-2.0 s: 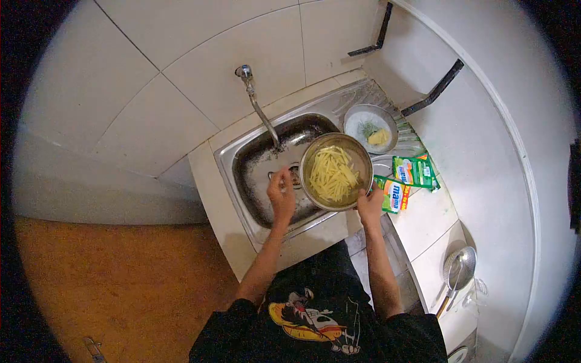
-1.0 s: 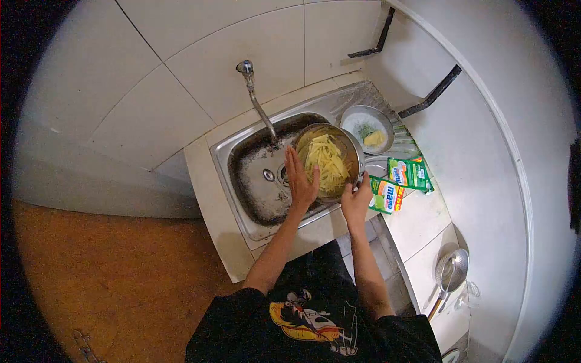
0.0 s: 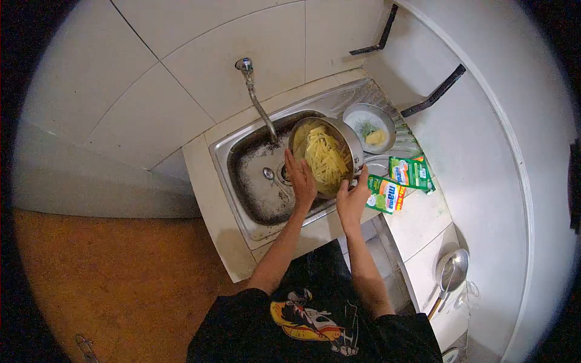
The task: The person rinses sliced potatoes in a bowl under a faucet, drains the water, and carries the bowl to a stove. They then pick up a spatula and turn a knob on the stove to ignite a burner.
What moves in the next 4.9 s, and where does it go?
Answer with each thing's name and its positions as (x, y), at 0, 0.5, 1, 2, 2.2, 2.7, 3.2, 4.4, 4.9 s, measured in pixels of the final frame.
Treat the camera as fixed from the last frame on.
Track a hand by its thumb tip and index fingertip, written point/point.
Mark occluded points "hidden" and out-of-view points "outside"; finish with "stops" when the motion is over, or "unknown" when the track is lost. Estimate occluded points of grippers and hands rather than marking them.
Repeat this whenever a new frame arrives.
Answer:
steel bowl of sliced potatoes: (326, 158) (326, 154) (325, 151) (328, 146) (326, 146) (324, 147) (323, 146) (318, 146) (316, 148)
left hand: (303, 161)/(288, 148) (299, 157)/(286, 145) (296, 156)/(288, 143) (297, 151)/(292, 138) stops
right hand: (348, 183)/(363, 166) (348, 179)/(366, 161) (345, 181)/(367, 161) (343, 184)/(370, 161) (342, 185)/(368, 159) (341, 186)/(367, 161) (338, 188)/(366, 162) (331, 187)/(361, 161) (329, 188)/(356, 160)

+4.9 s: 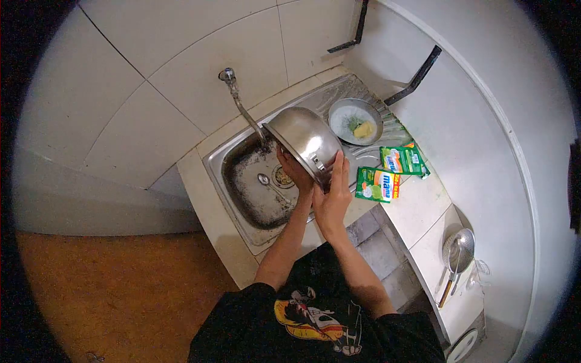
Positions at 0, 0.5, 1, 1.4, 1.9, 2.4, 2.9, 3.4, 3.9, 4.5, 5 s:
steel bowl of sliced potatoes: (303, 145) (305, 146) (308, 147) (309, 146) (308, 149) (308, 149) (308, 150) (309, 150) (303, 146) (329, 141) (408, 188)
right hand: (321, 183)/(343, 152) (320, 185)/(345, 153) (321, 184)/(347, 153) (323, 184)/(349, 153) (323, 186)/(349, 155) (325, 189)/(350, 157) (324, 190)/(349, 158) (324, 190)/(351, 160) (320, 185)/(346, 153) (350, 170)/(370, 155) (415, 222)/(417, 212)

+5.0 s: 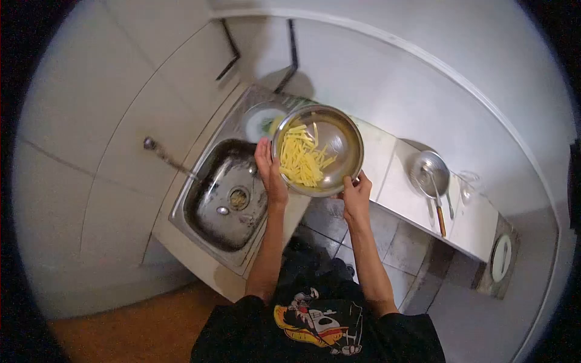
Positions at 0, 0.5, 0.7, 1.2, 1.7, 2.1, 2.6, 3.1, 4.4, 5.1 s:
steel bowl of sliced potatoes: (318, 151) (467, 218) (447, 206) (405, 187) (395, 184) (400, 202) (401, 259) (409, 297) (446, 328) (483, 296)
left hand: (275, 155)/(262, 139) (435, 206)/(435, 182) (421, 195)/(423, 179) (391, 177)/(400, 169) (381, 171)/(394, 175) (390, 188)/(398, 196) (400, 249)/(399, 257) (412, 288)/(414, 297) (445, 320)/(446, 325) (482, 295)/(486, 294)
right hand: (346, 175)/(346, 165) (457, 240)/(456, 234) (440, 229)/(440, 224) (395, 205)/(398, 203) (380, 194)/(383, 195) (383, 209)/(386, 213) (385, 259)/(385, 263) (396, 295)/(395, 296) (436, 333)/(436, 332) (476, 302)/(476, 301)

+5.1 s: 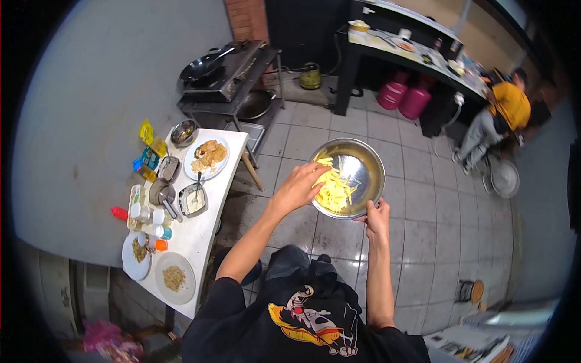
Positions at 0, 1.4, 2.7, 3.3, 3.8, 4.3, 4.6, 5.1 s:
steel bowl of sliced potatoes: (347, 178) (276, 48) (239, 38) (235, 40) stops
left hand: (323, 188)/(331, 169) (272, 52)/(261, 46) (242, 44)/(234, 41) (239, 33)/(238, 34) (246, 39)/(248, 44) (266, 83)/(259, 87) (260, 83)/(255, 91) (208, 71)/(203, 75)
right hand: (367, 200)/(369, 195) (291, 55)/(295, 56) (251, 38)/(250, 40) (244, 39)/(244, 42) (249, 37)/(253, 44) (256, 64)/(258, 67) (255, 69)/(255, 71) (226, 54)/(224, 54)

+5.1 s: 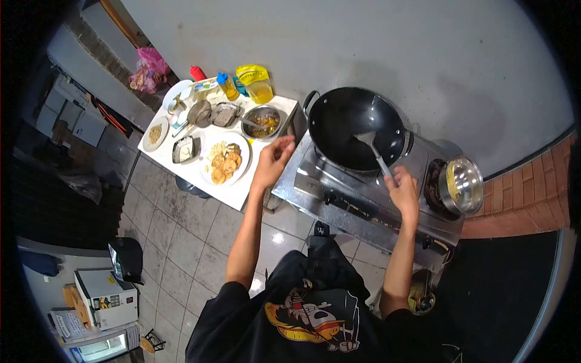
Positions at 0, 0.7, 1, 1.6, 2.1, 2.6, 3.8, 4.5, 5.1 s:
slotted metal spatula: (377, 155) (397, 164) (394, 172) stops
left hand: (294, 148)/(293, 139) (310, 95)/(308, 93) (308, 98)/(306, 95) (312, 99)/(306, 95) (289, 93)/(287, 90) (296, 192)/(297, 177) (279, 273)/(285, 267) (274, 268)/(280, 263) (277, 279)/(281, 275)
right hand: (391, 176)/(396, 170) (414, 194)/(418, 187) (412, 197)/(417, 190) (407, 197)/(415, 187) (412, 188)/(417, 177) (320, 211)/(325, 210) (331, 194)/(336, 197) (333, 198)/(333, 196) (333, 199)/(334, 197)

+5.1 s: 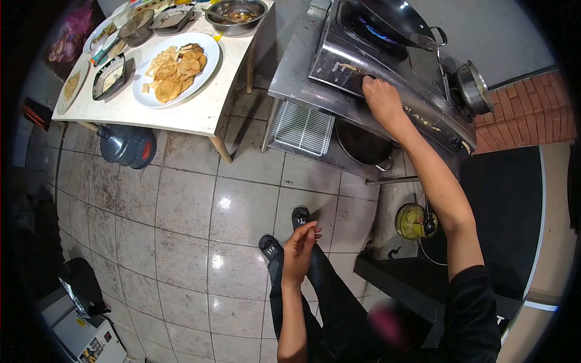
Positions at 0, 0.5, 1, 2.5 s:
left hand: (313, 232)/(317, 224) (300, 242)/(309, 237) (304, 247)/(313, 242) (314, 247)/(318, 239)

